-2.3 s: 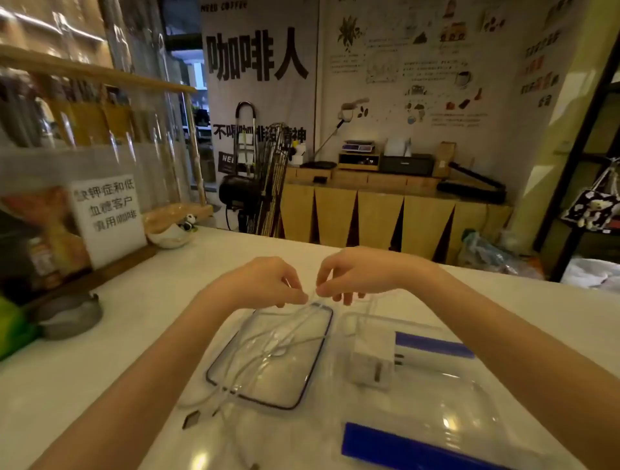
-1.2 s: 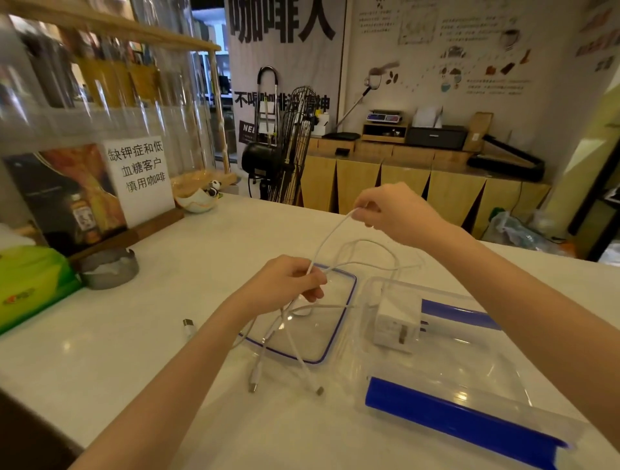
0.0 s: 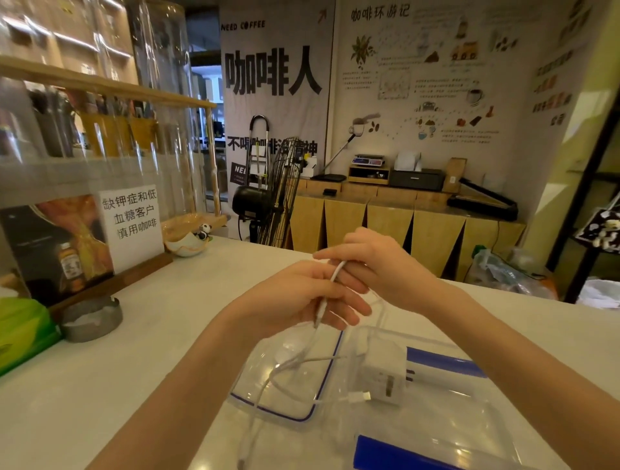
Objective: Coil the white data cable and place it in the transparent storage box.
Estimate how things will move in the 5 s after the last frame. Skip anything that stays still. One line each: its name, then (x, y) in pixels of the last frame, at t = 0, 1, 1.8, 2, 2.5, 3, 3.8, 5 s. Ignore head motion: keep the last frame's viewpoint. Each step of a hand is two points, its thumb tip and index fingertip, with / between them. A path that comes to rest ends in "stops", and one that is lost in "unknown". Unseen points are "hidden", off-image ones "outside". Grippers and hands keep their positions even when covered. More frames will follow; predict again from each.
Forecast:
white data cable: (334, 276) (376, 183) (340, 266) (351, 261) (382, 230) (329, 240) (369, 233) (365, 210)
left hand: (349, 289)/(368, 295) (361, 196)/(397, 207) (331, 192)/(354, 180) (355, 218)/(373, 211) (360, 222)/(347, 265) (288, 159)/(302, 162) (374, 216)/(366, 272) (352, 220)/(333, 251)
right hand: (332, 258)/(309, 249) (390, 190)/(375, 190) (332, 281)/(327, 273) (349, 254)/(351, 264) (403, 217)/(403, 215) (331, 286)/(318, 276) (389, 218)/(386, 219) (413, 180)/(402, 185)

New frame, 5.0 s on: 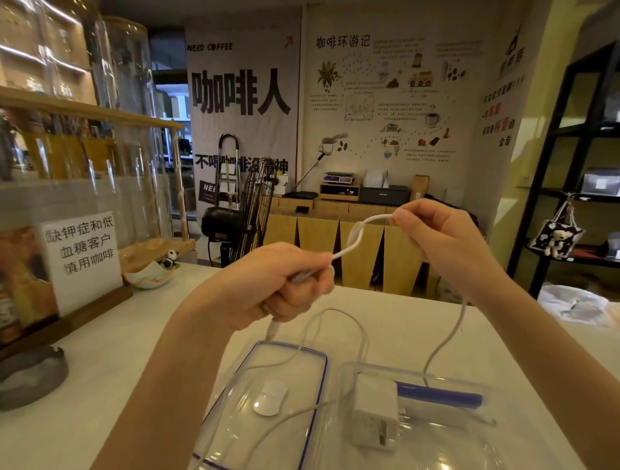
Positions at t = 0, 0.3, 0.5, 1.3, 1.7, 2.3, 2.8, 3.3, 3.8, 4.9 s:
white data cable: (349, 244) (362, 255) (326, 244) (305, 204) (290, 226) (299, 289) (358, 270) (313, 274) (346, 290) (326, 285)
left hand: (336, 257)/(319, 295) (335, 296)/(299, 341) (297, 244)/(277, 305) (261, 208)/(262, 215) (261, 203)/(270, 202) (293, 228)/(313, 233) (353, 233)/(375, 275) (291, 217)/(327, 223) (353, 257)/(362, 294) (336, 243)/(353, 269)
right hand: (394, 210)/(383, 214) (409, 183)/(403, 198) (404, 196)/(405, 212) (379, 229)/(359, 240) (347, 274)/(341, 270) (323, 306)/(329, 322) (381, 245)/(360, 240) (327, 326)/(310, 291) (350, 286)/(341, 266) (340, 322)/(332, 323)

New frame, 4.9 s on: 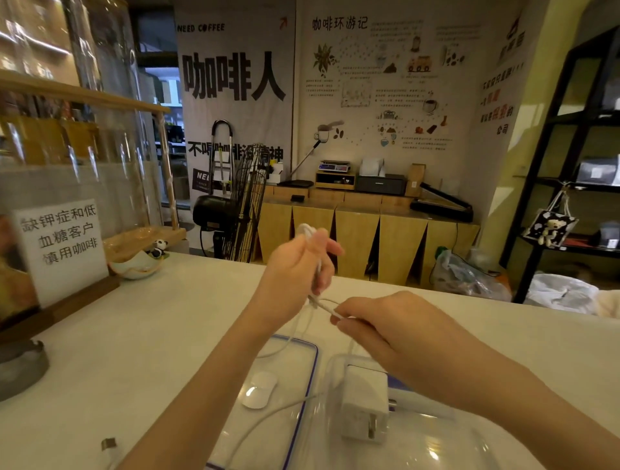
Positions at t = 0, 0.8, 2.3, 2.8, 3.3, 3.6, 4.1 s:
white data cable: (314, 276) (380, 314) (385, 294) (400, 291) (394, 286) (405, 318) (442, 423)
left hand: (324, 232)/(343, 259) (380, 245)/(399, 309) (373, 273)/(380, 303) (394, 269)/(397, 297) (380, 261)/(391, 296) (393, 288)/(400, 325) (444, 400)/(435, 389)
right hand: (327, 315)/(319, 316) (384, 271)/(376, 295) (398, 274)/(387, 262) (399, 275)/(378, 269) (420, 257)/(407, 285) (432, 308)/(428, 335) (457, 410)/(453, 414)

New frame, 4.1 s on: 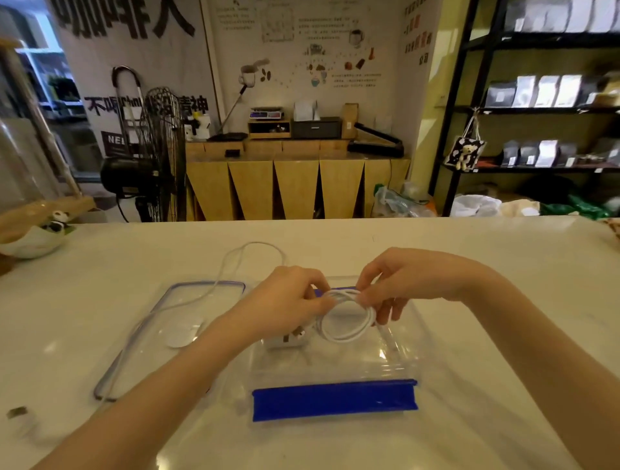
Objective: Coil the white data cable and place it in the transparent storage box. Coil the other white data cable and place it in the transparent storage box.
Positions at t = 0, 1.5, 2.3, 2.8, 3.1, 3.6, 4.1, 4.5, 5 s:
white data cable: (344, 315) (352, 330) stops
white data cable: (228, 260) (228, 260) (173, 338) (218, 228) (156, 234) (193, 192) (155, 180) (155, 227) (173, 192)
left hand: (342, 296)/(339, 291) (295, 263)/(307, 262) (177, 350)/(184, 357) (149, 157)/(192, 157) (100, 107)/(140, 101) (208, 182)/(219, 217) (94, 106)/(104, 104) (116, 149)/(159, 164) (166, 159)/(201, 220)
right hand: (351, 300)/(352, 306) (304, 276)/(296, 276) (177, 338)/(172, 339) (192, 196)/(174, 186) (170, 255)/(142, 249) (190, 182)/(187, 186) (189, 214)/(159, 213) (169, 242)/(157, 237) (187, 159)/(176, 154)

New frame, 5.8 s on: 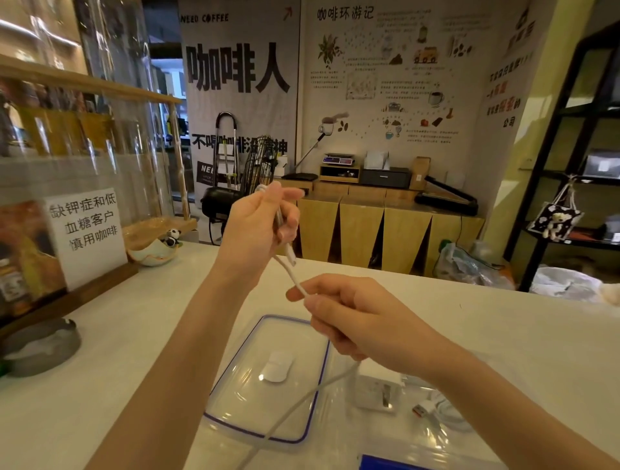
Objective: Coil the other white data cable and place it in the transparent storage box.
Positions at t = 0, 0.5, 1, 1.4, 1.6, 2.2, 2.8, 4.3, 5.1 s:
white data cable: (289, 262) (338, 264) (345, 235) (330, 255) (318, 258) (394, 275) (332, 262) (414, 280) (391, 294)
left hand: (278, 183)/(307, 196) (349, 245)/(353, 291) (335, 190)/(352, 207) (293, 194)/(314, 199) (287, 199)/(322, 209) (395, 229)/(408, 277) (304, 199)/(323, 214) (419, 257)/(427, 269) (393, 272)/(383, 289)
right hand: (305, 294)/(282, 298) (354, 244)/(349, 242) (359, 234)/(350, 256) (338, 289)/(313, 290) (336, 298)/(313, 304) (423, 238)/(407, 225) (338, 309)/(328, 309) (415, 232)/(408, 235) (403, 256)/(398, 271)

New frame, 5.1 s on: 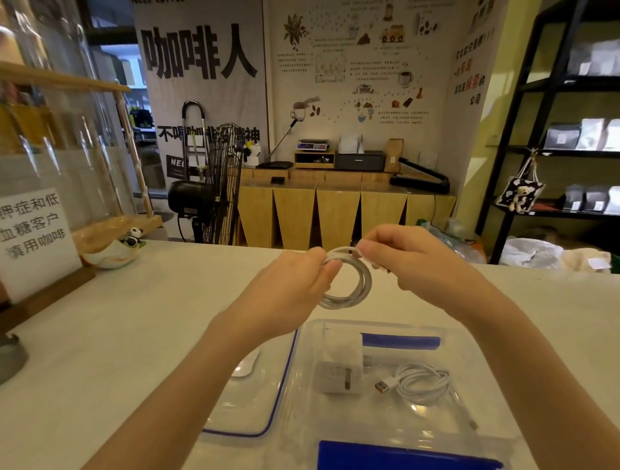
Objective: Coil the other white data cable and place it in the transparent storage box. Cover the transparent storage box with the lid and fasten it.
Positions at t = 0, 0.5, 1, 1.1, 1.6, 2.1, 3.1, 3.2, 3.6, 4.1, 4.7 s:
white data cable: (344, 278) (344, 276) (331, 287) (333, 282) (347, 263) (347, 265) (378, 369) (396, 384) (388, 409) (385, 411) (387, 416)
left hand: (345, 256)/(338, 274) (340, 261)/(331, 261) (336, 266)/(332, 294) (337, 262)/(332, 290) (333, 226)/(348, 272) (339, 233)/(338, 271) (387, 342)/(374, 362) (399, 381)/(389, 389) (378, 414)/(387, 412) (366, 423)/(378, 432) (236, 347)/(238, 307)
right hand: (354, 239)/(349, 254) (351, 264)/(335, 275) (336, 274)/(325, 268) (335, 270)/(327, 262) (335, 253)/(333, 234) (353, 244)/(334, 265) (378, 347)/(368, 366) (395, 380)/(380, 381) (397, 428)/(379, 419) (405, 430)/(376, 420) (295, 288)/(285, 292)

